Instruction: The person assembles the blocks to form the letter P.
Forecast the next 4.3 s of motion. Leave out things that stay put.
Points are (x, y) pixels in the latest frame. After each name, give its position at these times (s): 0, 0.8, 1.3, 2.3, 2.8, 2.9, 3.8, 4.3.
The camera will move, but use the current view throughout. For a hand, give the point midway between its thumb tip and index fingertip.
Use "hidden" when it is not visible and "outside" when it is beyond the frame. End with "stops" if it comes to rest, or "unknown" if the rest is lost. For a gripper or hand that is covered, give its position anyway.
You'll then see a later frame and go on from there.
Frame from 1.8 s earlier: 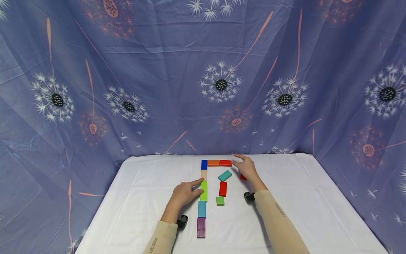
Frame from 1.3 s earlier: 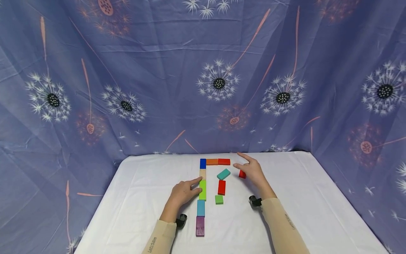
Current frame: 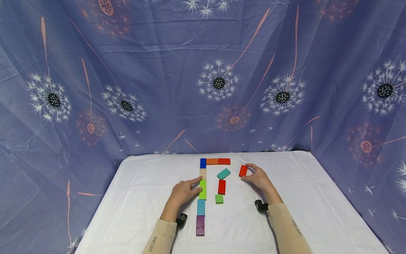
red rectangular block: (243, 171) (243, 170) (239, 167) (235, 167) stops
right hand: (244, 173) (245, 171) (241, 168) (237, 168) (236, 168) (236, 168) (230, 172) (228, 173)

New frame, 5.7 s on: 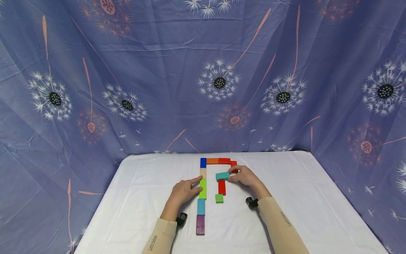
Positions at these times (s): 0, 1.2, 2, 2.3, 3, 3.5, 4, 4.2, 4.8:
teal rectangular block: (223, 176) (233, 178) stops
right hand: (229, 178) (240, 180) (240, 179) (240, 179) (240, 177) (238, 174) (226, 191) (222, 197) (220, 203)

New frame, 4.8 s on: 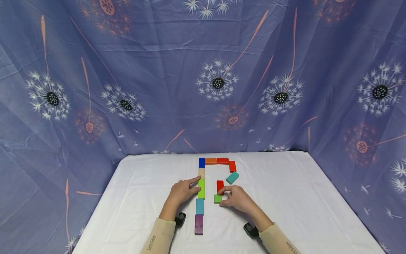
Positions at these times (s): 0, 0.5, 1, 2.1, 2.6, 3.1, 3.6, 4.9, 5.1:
small green square block: (218, 199) (217, 199) (215, 188) (209, 181) stops
right hand: (219, 202) (218, 202) (215, 190) (209, 182) (208, 183) (215, 181) (221, 185) (226, 187) (226, 186)

